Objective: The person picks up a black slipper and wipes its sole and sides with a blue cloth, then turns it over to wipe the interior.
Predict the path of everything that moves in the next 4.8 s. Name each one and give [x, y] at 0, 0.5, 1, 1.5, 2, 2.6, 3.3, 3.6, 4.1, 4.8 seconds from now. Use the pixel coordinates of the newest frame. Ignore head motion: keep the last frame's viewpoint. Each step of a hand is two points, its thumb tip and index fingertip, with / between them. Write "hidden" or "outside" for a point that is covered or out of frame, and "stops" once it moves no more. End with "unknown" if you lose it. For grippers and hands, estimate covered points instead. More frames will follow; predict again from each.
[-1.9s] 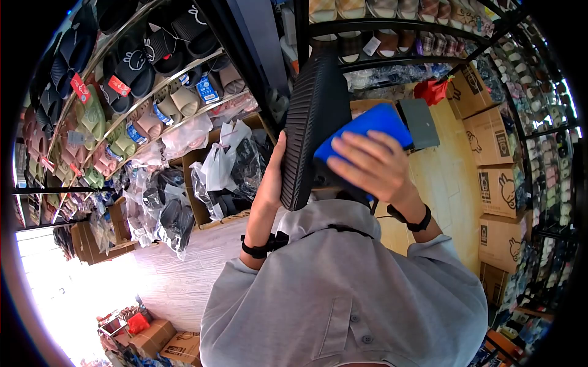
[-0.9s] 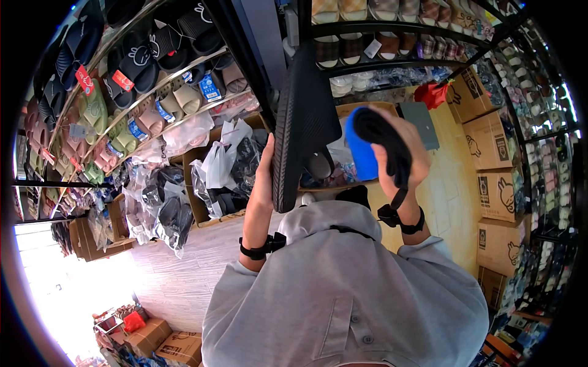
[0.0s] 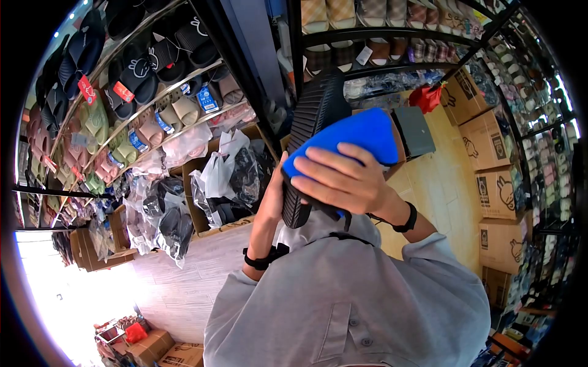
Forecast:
black slipper with ribbed sole: [310, 133] [309, 138] [311, 134] [310, 137] [308, 139] [304, 148] [298, 152] [307, 145] [306, 145] [296, 144]
blue and black cloth: [344, 153] [338, 162] [335, 155] [334, 150] [337, 151] [334, 165] [347, 140] [335, 167] [331, 167] [344, 139]
left hand: [278, 153]/[308, 154] [277, 154]/[306, 166] [281, 158]/[304, 158] [280, 152]/[301, 163] [278, 156]/[304, 166] [272, 161]/[302, 168] [275, 159]/[304, 158] [273, 153]/[305, 158] [272, 153]/[302, 153] [275, 149]/[305, 156]
right hand: [315, 182]/[301, 167] [318, 191]/[301, 180] [312, 181]/[295, 168] [311, 177]/[293, 165] [311, 186]/[295, 176] [312, 198]/[295, 189] [319, 177]/[313, 150] [315, 198]/[297, 192] [315, 196]/[296, 190] [318, 166]/[313, 142]

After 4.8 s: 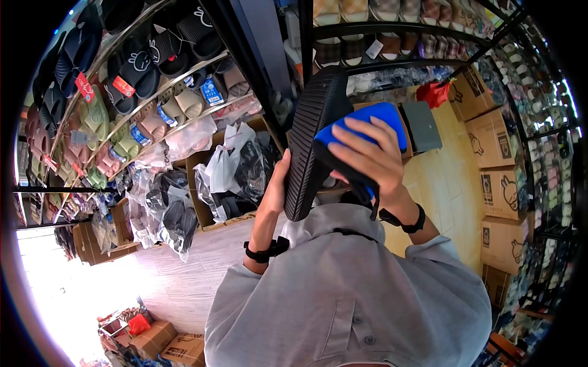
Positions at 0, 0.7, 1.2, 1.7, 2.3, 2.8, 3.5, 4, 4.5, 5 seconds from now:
black slipper with ribbed sole: [307, 143] [312, 135] [315, 133] [312, 137] [324, 134] [327, 133] [314, 134] [308, 141] [310, 141] [317, 143]
blue and black cloth: [361, 144] [350, 156] [351, 160] [373, 144] [364, 160] [356, 165] [360, 150] [361, 151] [361, 145] [367, 148]
left hand: [285, 148]/[316, 155] [281, 143]/[313, 142] [284, 140]/[317, 140] [284, 143]/[317, 157] [292, 136]/[323, 145] [296, 137]/[330, 141] [290, 146]/[323, 154] [286, 146]/[318, 161] [288, 151]/[322, 156] [287, 145]/[322, 155]
right hand: [333, 171]/[329, 147] [328, 186]/[312, 174] [331, 189]/[315, 177] [349, 167]/[337, 150] [342, 184]/[329, 171] [339, 186]/[325, 172] [342, 170]/[328, 154] [335, 168]/[327, 147] [338, 163]/[329, 139] [341, 170]/[338, 144]

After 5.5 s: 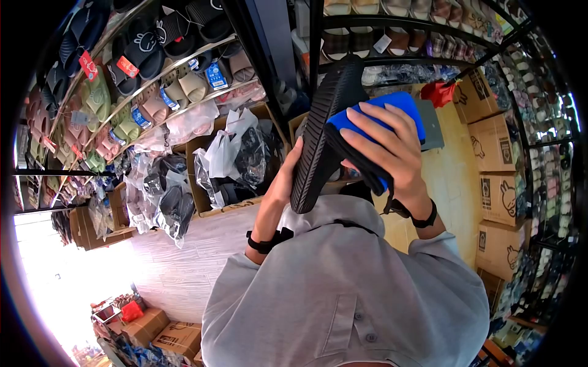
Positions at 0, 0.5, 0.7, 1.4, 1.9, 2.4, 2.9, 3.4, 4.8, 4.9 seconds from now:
black slipper with ribbed sole: [319, 130] [327, 131] [337, 126] [338, 133] [363, 119] [366, 115] [375, 110] [394, 97] [398, 116] [392, 114]
blue and black cloth: [376, 134] [384, 137] [362, 160] [397, 123] [423, 119] [433, 127] [450, 99] [462, 96] [461, 125] [465, 112]
left hand: [294, 134]/[326, 144] [296, 133]/[328, 138] [302, 131]/[327, 130] [310, 133]/[331, 153] [339, 131]/[344, 151] [341, 145]/[344, 149] [366, 138]/[372, 141] [387, 121]/[388, 120] [380, 134]/[394, 133] [378, 139]/[396, 135]
right hand: [349, 158]/[342, 132] [349, 160]/[351, 135] [339, 183]/[324, 172] [371, 141]/[377, 112] [400, 139]/[400, 117] [419, 148]/[412, 134] [443, 124]/[442, 111] [457, 119]/[456, 105] [456, 150]/[454, 143] [458, 139]/[456, 128]

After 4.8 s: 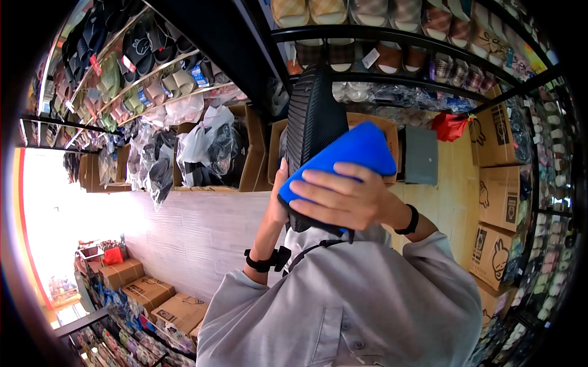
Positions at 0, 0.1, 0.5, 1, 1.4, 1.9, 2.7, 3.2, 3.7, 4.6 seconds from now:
black slipper with ribbed sole: [312, 142] [299, 140] [282, 145] [282, 149] [293, 154] [296, 151] [315, 152] [316, 152] [317, 151] [314, 148]
blue and black cloth: [339, 168] [341, 152] [323, 154] [326, 159] [334, 154] [343, 154] [338, 182] [341, 179] [331, 188] [324, 198]
left hand: [274, 159]/[310, 160] [268, 163]/[304, 162] [251, 171]/[288, 167] [252, 172]/[290, 171] [262, 165]/[298, 169] [263, 163]/[294, 169] [272, 167]/[289, 170] [280, 166]/[298, 176] [278, 165]/[291, 168] [274, 169]/[284, 160]
right hand: [320, 199]/[300, 190] [319, 186]/[302, 172] [304, 184]/[284, 168] [300, 190]/[287, 176] [307, 180]/[303, 154] [314, 175]/[313, 149] [319, 209]/[305, 200] [322, 208]/[306, 202] [314, 217]/[296, 211] [308, 227]/[289, 224]

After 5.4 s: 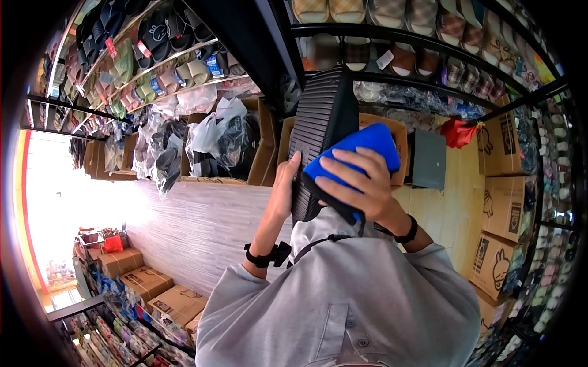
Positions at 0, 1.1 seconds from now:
blue and black cloth: [354, 163] [347, 179]
left hand: [291, 152]/[313, 165] [291, 150]/[321, 153]
right hand: [332, 193]/[316, 183] [329, 206]/[314, 197]

